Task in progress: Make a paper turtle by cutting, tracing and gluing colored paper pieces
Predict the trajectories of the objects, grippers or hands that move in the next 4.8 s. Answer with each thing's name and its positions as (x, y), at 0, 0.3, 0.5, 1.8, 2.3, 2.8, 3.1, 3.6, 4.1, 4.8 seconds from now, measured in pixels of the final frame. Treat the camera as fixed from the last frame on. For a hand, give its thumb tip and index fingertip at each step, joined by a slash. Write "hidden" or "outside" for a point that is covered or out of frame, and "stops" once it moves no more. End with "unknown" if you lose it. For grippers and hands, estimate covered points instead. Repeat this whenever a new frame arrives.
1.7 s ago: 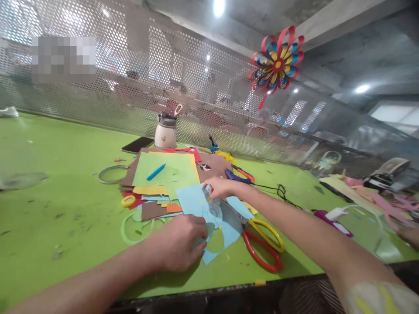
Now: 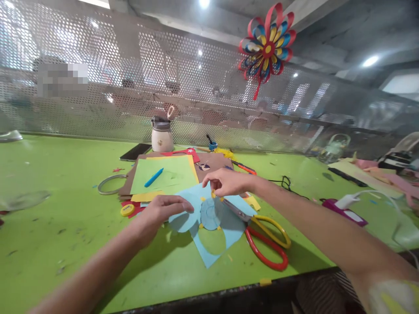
paper turtle with yellow limbs: (211, 214) (212, 216) (210, 219) (201, 209) (190, 202) (195, 203) (196, 196) (199, 200) stops
light blue paper circle: (185, 214) (196, 215) (193, 214) (186, 208) (214, 188) (188, 225) (190, 222) (194, 228) (195, 228) (202, 203)
left hand: (192, 205)/(195, 213) (201, 210)/(204, 214) (197, 208)/(201, 213) (184, 200)/(194, 202) (182, 197)/(184, 189) (184, 194)/(181, 191) (179, 194)/(179, 192) (187, 195)/(193, 201) (191, 198)/(190, 208) (194, 197)/(199, 200)
right hand: (216, 195)/(204, 190) (218, 194)/(202, 191) (216, 196)/(200, 193) (197, 205)/(199, 206) (224, 189)/(226, 190) (199, 224)/(205, 225) (200, 220)/(207, 223) (206, 224)/(212, 227) (207, 225)/(213, 228) (212, 203)/(215, 205)

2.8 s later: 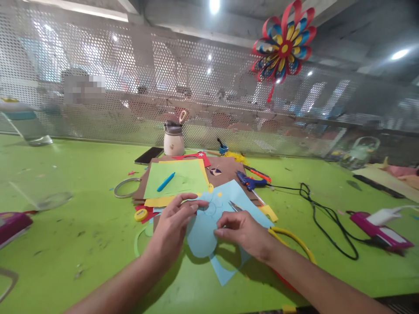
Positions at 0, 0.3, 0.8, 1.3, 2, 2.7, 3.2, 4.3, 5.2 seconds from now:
light blue paper circle: (202, 235) (204, 231) (209, 238) (210, 238) (217, 212) (217, 215) stops
left hand: (198, 202)/(195, 198) (194, 201)/(194, 199) (202, 203)/(208, 209) (206, 206)/(205, 216) (209, 205)/(213, 208) (210, 208)/(214, 209) stops
right hand: (214, 235)/(220, 235) (216, 231)/(222, 233) (222, 235)/(228, 239) (223, 237)/(229, 240) (228, 212)/(231, 215) (228, 213)/(234, 218) stops

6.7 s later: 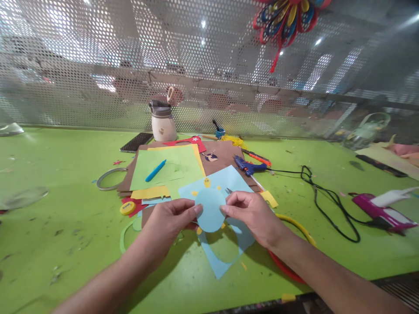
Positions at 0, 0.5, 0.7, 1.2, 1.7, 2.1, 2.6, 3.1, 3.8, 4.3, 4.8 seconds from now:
paper turtle with yellow limbs: (209, 209) (209, 209) (210, 208) (210, 210) (210, 209) (210, 209) (210, 209) (212, 213) (212, 223) (210, 233) (213, 230)
light blue paper circle: (210, 210) (210, 210) (211, 209) (209, 211) (210, 210) (210, 210) (210, 209) (212, 213) (212, 223) (210, 234) (213, 230)
right hand: (221, 208)/(228, 213) (222, 208)/(230, 214) (222, 208)/(230, 214) (222, 209)/(230, 212) (221, 208)/(229, 210) (221, 208)/(229, 210) (221, 207)/(227, 196) (220, 200)/(220, 210) (214, 206)/(226, 218) (213, 210)/(225, 225) (217, 208)/(222, 223)

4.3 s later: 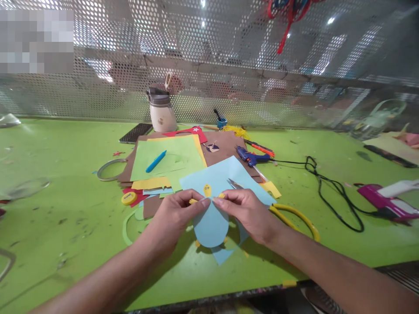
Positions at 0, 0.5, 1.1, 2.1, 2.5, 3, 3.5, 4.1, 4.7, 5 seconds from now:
paper turtle with yellow limbs: (211, 222) (214, 220) (215, 214) (209, 206) (210, 206) (205, 204) (208, 194) (206, 203) (205, 201) (205, 200)
light blue paper circle: (211, 223) (214, 220) (215, 214) (209, 206) (210, 206) (205, 204) (208, 191) hidden hidden hidden
left hand: (215, 202)/(209, 209) (212, 200)/(210, 211) (210, 205)/(203, 214) (207, 204)/(202, 209) (207, 202)/(201, 212) (199, 198)/(197, 203) (183, 182)/(188, 201) (204, 197)/(208, 194) (208, 199)/(210, 198) (207, 202)/(209, 204)
right hand: (213, 200)/(226, 215) (218, 198)/(223, 212) (219, 200)/(226, 213) (218, 204)/(224, 216) (218, 203)/(226, 215) (227, 200)/(220, 181) (223, 199)/(219, 202) (212, 208)/(211, 202) stops

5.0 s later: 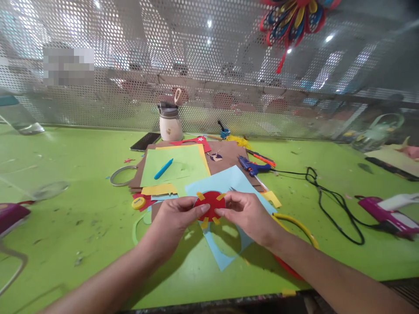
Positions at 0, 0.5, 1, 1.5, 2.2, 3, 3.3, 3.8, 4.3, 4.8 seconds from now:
blue hot glue gun: (251, 167) (251, 167) (251, 167) (251, 167) (251, 167) (251, 167) (250, 166) (258, 157) (293, 192) (273, 199)
paper turtle with yellow limbs: (210, 206) (217, 216) (221, 226) (227, 235) (233, 246) (227, 233) (225, 232) (220, 224) (221, 224) (224, 227)
light blue paper circle: hidden (217, 213) (221, 223) (227, 231) (229, 235) (224, 225) (221, 221) (217, 212) (217, 211) (220, 214)
left hand: (212, 208)/(214, 210) (212, 217)/(225, 219) (213, 226)/(232, 225) (217, 230)/(237, 231) (213, 234)/(231, 242) (206, 227)/(226, 234) (204, 226)/(222, 233) (199, 221)/(215, 225) (197, 223)/(213, 213) (199, 225)/(217, 216)
right hand: (215, 213)/(215, 209) (233, 217)/(228, 215) (236, 229)/(236, 230) (238, 237)/(238, 239) (228, 223)/(233, 230) (254, 175)/(252, 180) (254, 170)/(251, 163) (256, 158)/(255, 154) (315, 205)/(293, 198) (286, 214)/(272, 197)

